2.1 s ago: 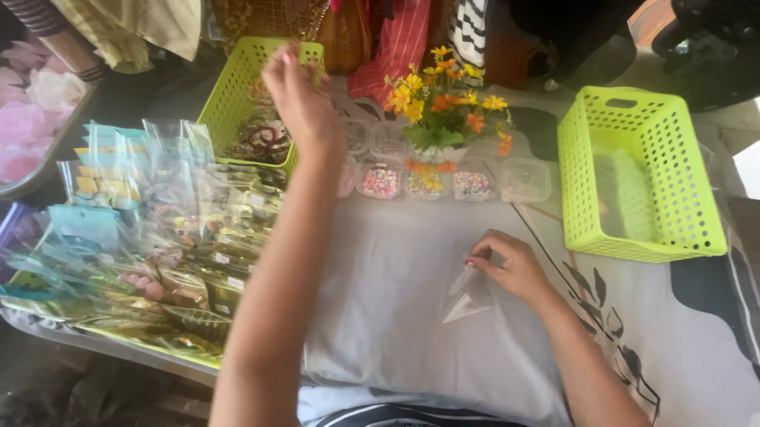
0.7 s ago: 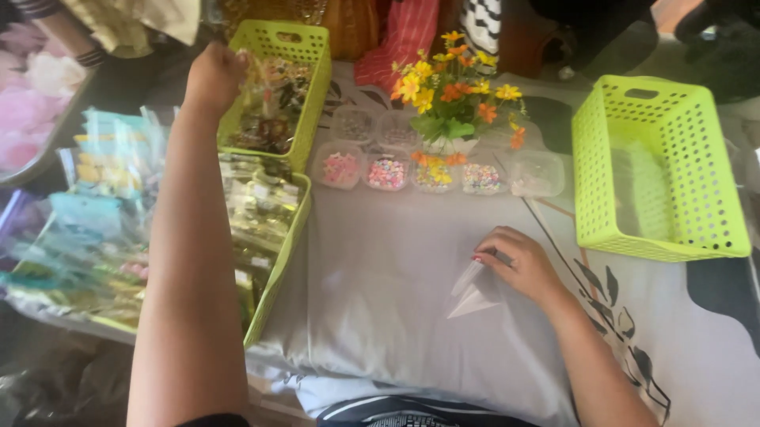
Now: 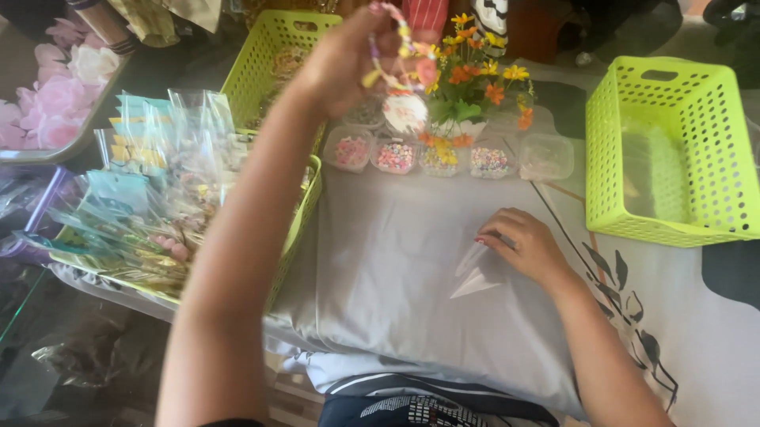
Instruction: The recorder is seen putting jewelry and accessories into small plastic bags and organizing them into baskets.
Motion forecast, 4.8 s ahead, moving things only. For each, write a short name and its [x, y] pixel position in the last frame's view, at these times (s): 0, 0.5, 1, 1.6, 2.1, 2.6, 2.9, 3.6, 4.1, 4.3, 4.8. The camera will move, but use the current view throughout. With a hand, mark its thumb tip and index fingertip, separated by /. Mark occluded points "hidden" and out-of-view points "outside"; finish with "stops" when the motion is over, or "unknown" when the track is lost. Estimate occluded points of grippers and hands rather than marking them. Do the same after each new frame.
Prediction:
small clear plastic bag: [479, 272] [477, 271] [474, 240] [473, 244] [483, 238] [428, 204] [436, 213] [479, 242] stops
pastel bead bracelet with round white tag: [401, 74] [460, 210] [474, 194] [474, 194] [474, 194] [472, 216] [478, 215] [559, 154] [495, 200] [480, 216] [485, 227]
left hand: [377, 3]/[403, 19] [462, 193]/[465, 194] [457, 212]/[493, 194] [481, 257]/[495, 202] [470, 220]/[469, 216] [398, 173]/[416, 152] [422, 182]/[422, 178] [475, 243]/[478, 240] [479, 241]/[480, 238] [476, 228]/[478, 225] [482, 227]/[484, 222]
right hand: [481, 241]/[485, 236] [479, 245]/[484, 239] [490, 231]/[499, 224] [495, 232]/[504, 224] [505, 214]/[514, 191] [469, 249]/[479, 207] [482, 236]/[482, 210] [595, 181]/[584, 158] [499, 221]/[485, 206] [488, 221]/[492, 207] [493, 216]/[493, 208]

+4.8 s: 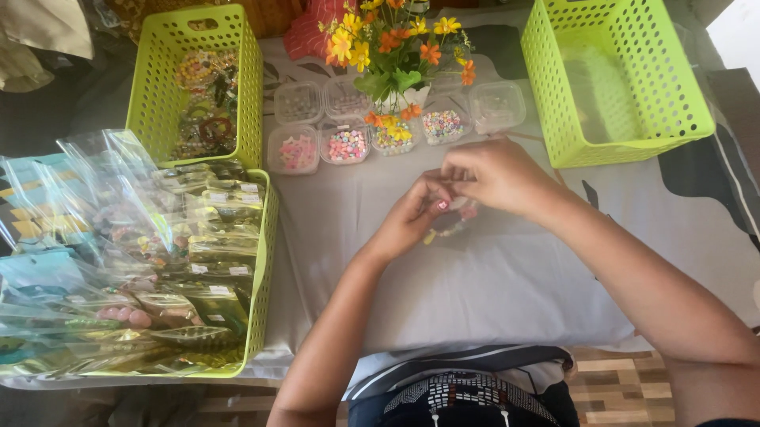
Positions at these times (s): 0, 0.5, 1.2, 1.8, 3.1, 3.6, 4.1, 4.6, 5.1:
small clear plastic bag: [450, 217] [446, 219] [463, 214] [468, 218] [459, 205] [463, 195] [475, 216] [469, 207] [476, 216]
pastel bead bracelet with round white tag: [451, 218] [445, 227] [465, 225] [470, 228] [462, 213] [475, 191] [488, 204] [479, 200] [485, 203]
left hand: [446, 204]/[447, 199] [435, 190]/[438, 190] [454, 217]/[457, 197] [458, 222]/[455, 203] [447, 201]/[442, 180] [438, 201]/[431, 189] [458, 234]/[467, 220] [451, 214]/[459, 214] [456, 214]/[466, 209]
right hand: [454, 192]/[452, 184] [454, 199]/[450, 193] [472, 191]/[480, 181] [485, 210]/[479, 211] [498, 194]/[481, 189] [500, 189]/[480, 165] [498, 191]/[495, 178] [495, 198]/[479, 177] [499, 214]/[482, 183]

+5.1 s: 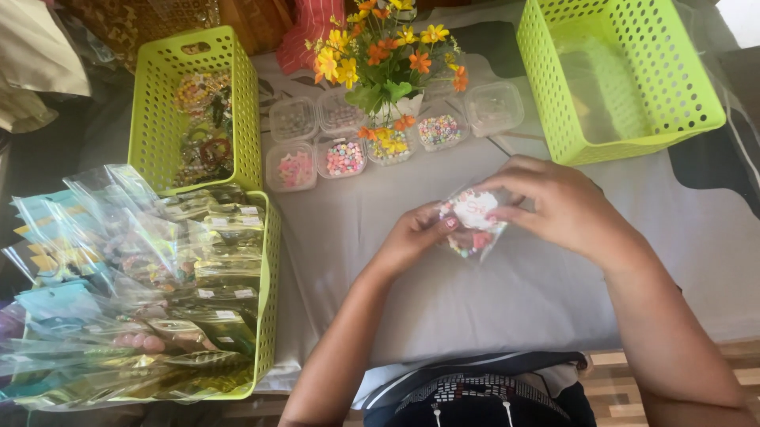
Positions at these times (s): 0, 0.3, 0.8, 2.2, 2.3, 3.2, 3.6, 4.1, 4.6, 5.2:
small clear plastic bag: [473, 223] [483, 244] [475, 253] [385, 258] [346, 297] [111, 278] [88, 296] [111, 339] [104, 343] [110, 344]
pastel bead bracelet with round white tag: [473, 222] [483, 244] [475, 255] [386, 259] [347, 298] [113, 279] [94, 296] [116, 341] stops
left hand: [454, 221]/[465, 213] [465, 236]/[478, 226] [463, 235]/[475, 234] [352, 245]/[358, 231] [313, 278]/[320, 267] [46, 263]/[54, 259] [37, 281]/[32, 281] [68, 332]/[60, 331] [60, 340]/[65, 334] [64, 328]/[73, 317]
right hand: [495, 224]/[475, 192] [493, 218]/[487, 211] [489, 236]/[488, 222] [460, 172]/[445, 176] [444, 190]/[435, 193] [435, 211]/[425, 210] stops

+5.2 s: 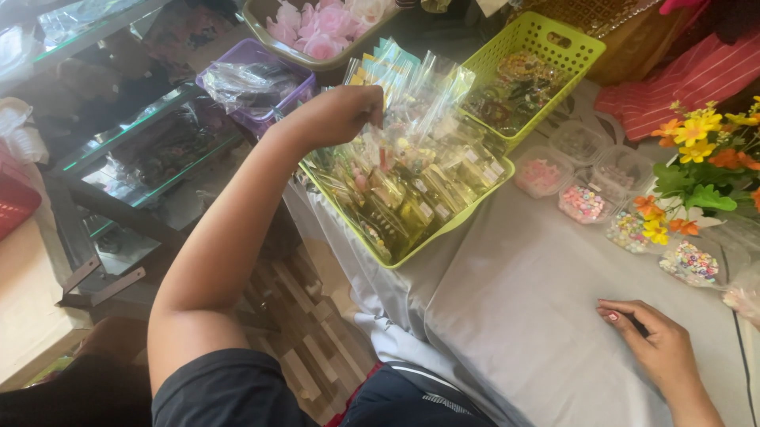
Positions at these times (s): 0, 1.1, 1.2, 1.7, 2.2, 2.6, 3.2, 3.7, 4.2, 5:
small clear plastic bag: hidden hidden hidden hidden hidden hidden outside outside [682, 288] [688, 314]
left hand: [364, 120]/[374, 119] [352, 133]/[400, 100] [398, 144]/[443, 113] [656, 273]/[684, 271] [636, 272]/[654, 276] [635, 270]/[652, 268] [642, 289]/[656, 291] [660, 273]/[681, 284] [667, 275]/[698, 277] [654, 264]/[665, 272]
right hand: [611, 317]/[603, 305] [607, 322]/[601, 311] [606, 322]/[600, 312] [605, 316]/[601, 305] [623, 345]/[613, 322] outside outside outside [679, 308]/[722, 276] [741, 326]/[752, 311]

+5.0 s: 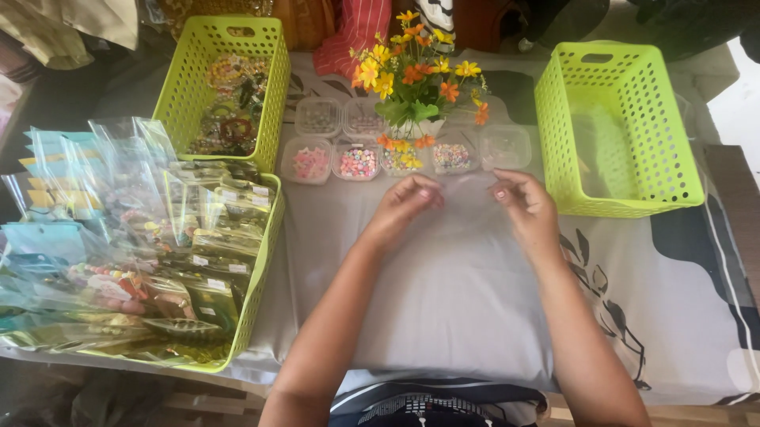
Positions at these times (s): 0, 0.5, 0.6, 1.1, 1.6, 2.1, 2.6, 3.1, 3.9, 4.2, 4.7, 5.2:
small clear plastic bag: [467, 208] [449, 263] [449, 251] [453, 248] [453, 258] [476, 271] [464, 276] [461, 278] [457, 277] [458, 282] stops
black bead bracelet: hidden hidden hidden hidden hidden hidden hidden hidden hidden hidden [198, 83] [173, 58]
left hand: [425, 189]/[436, 187] [456, 226]/[475, 205] [454, 223]/[468, 200] [453, 231]/[465, 199] [459, 222]/[469, 204] [463, 232]/[463, 226] [466, 231]/[465, 237] [296, 87]/[308, 88] [255, 110]/[252, 90] [251, 109]/[252, 105] [186, 65]/[191, 53] [164, 46]/[171, 24]
right hand: [495, 193]/[494, 177] [462, 220]/[458, 192] [463, 221]/[460, 194] [469, 214]/[471, 210] [465, 223]/[467, 217] [482, 211]/[477, 218] [474, 227]/[472, 232] [471, 239]/[471, 239] [470, 247]/[472, 246] [469, 250]/[475, 251] [463, 246]/[468, 247] [460, 247]/[464, 247]

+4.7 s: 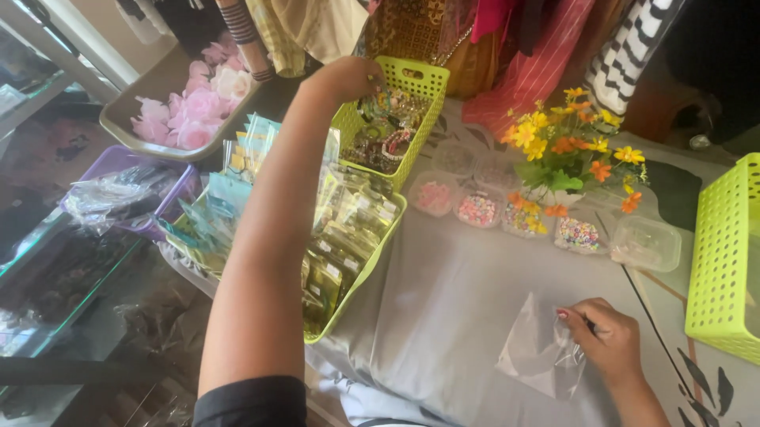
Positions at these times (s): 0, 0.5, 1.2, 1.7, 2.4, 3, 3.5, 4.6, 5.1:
small clear plastic bag: [541, 348] [540, 346] [542, 338] [542, 337] [549, 330] [567, 316] [547, 277] [545, 295] [546, 298]
black bead bracelet: [375, 104] [371, 84] [547, 282] [550, 301] [540, 347] [551, 330] [544, 277] [542, 299] [545, 302]
left hand: [373, 90]/[379, 82] [369, 74]/[379, 60] [561, 279]/[563, 281] [567, 293]/[567, 293] [582, 290]/[594, 288] [554, 316]/[566, 317] [538, 283]/[547, 260] [540, 289]/[541, 284] [540, 277]/[544, 280]
right hand: [562, 315]/[568, 318] [558, 313]/[564, 316] [544, 321]/[558, 319] [542, 321]/[557, 320] [552, 313]/[570, 316] [599, 295]/[600, 297] [554, 287]/[559, 266] [553, 298]/[553, 282] [571, 290]/[559, 291]

